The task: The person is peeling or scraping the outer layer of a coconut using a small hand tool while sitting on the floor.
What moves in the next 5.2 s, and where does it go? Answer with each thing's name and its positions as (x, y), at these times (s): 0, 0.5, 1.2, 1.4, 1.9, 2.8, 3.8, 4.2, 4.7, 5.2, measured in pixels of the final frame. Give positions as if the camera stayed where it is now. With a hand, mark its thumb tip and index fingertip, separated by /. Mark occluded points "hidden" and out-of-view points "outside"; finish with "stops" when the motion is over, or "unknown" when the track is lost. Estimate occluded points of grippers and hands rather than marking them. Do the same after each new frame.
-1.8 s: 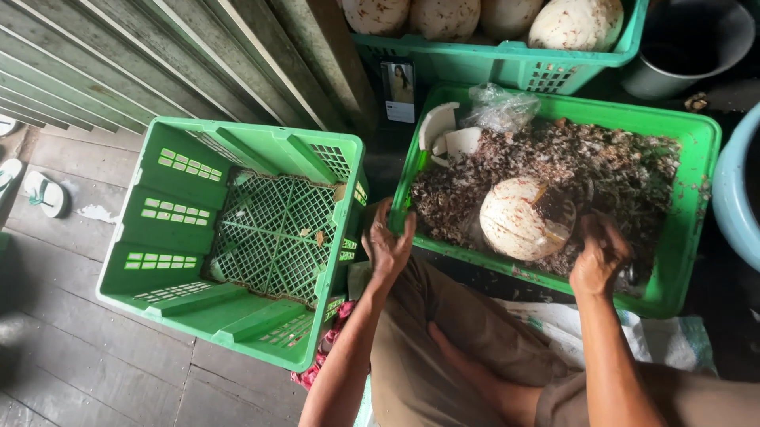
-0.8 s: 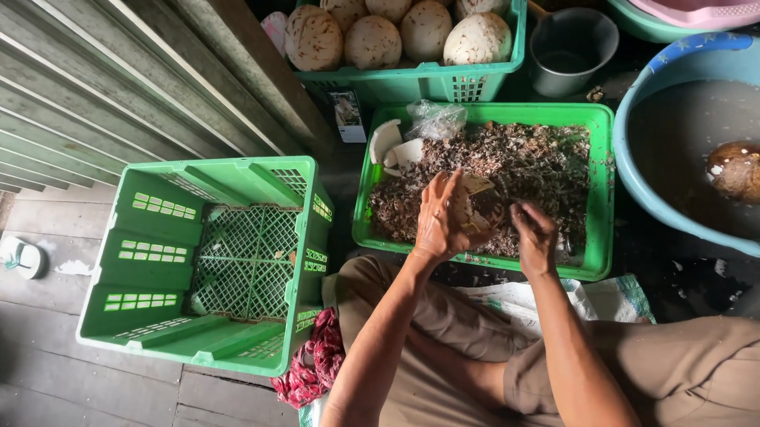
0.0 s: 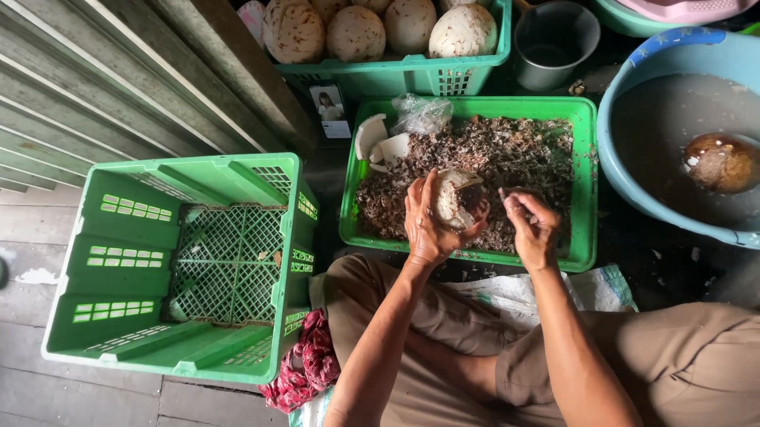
small dark peeling knife: (503, 198) (428, 197) (479, 179) (515, 186) (505, 189) (506, 204) (503, 204) (507, 204) (499, 208) (500, 206)
left hand: (487, 227)/(438, 168) (477, 212)/(442, 170) (488, 223)/(435, 173) (457, 194)/(444, 154) (477, 226)/(459, 157) (467, 226)/(466, 153) (471, 230)/(460, 153) (478, 233)/(463, 163) (479, 239)/(458, 166) (480, 243)/(465, 169)
right hand: (506, 199)/(503, 198) (452, 195)/(448, 193) (484, 185)/(485, 184) (520, 194)/(516, 194) (513, 195)/(512, 194) (504, 203)/(501, 200) (502, 202)/(497, 198) stops

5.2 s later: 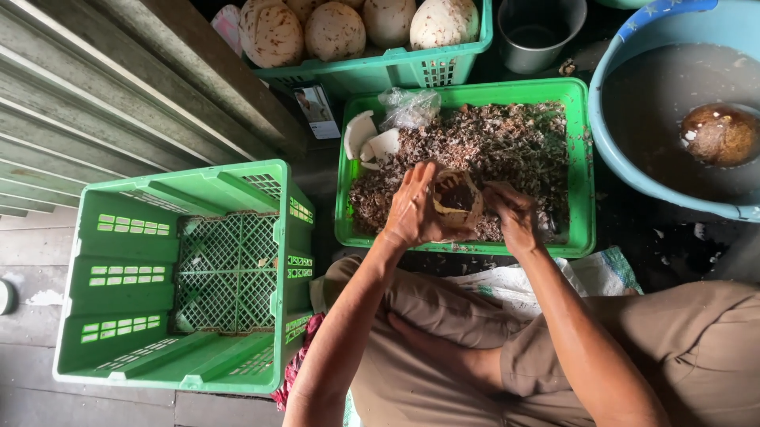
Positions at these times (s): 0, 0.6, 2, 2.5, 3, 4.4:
small dark peeling knife: (486, 195) (486, 193) (437, 175) (435, 176) (483, 155) (510, 175)
left hand: (466, 233)/(446, 159) (465, 228)/(442, 160) (455, 213)/(439, 175) (462, 210)/(445, 170) (466, 214)/(442, 164) (479, 207)/(425, 165)
right hand: (484, 190)/(481, 183) (486, 188)/(482, 181) (453, 180)/(451, 178) (449, 180)/(449, 180) (488, 163)/(486, 160) (513, 187)/(514, 185)

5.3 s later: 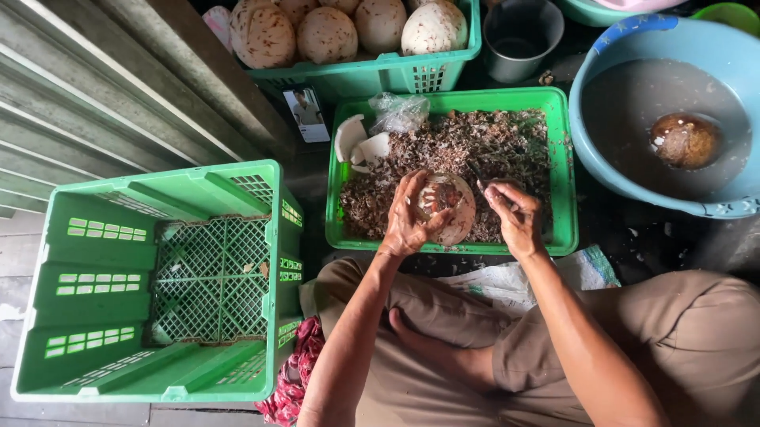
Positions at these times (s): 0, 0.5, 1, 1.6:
small dark peeling knife: (483, 191) (496, 184) (498, 197) (483, 189)
left hand: (454, 213)/(431, 170) (464, 225)/(435, 167) (454, 209)/(423, 168) (454, 208)/(424, 169)
right hand: (486, 190)/(483, 186) (504, 195)/(501, 192) (496, 195)/(494, 194) (481, 194)/(480, 189)

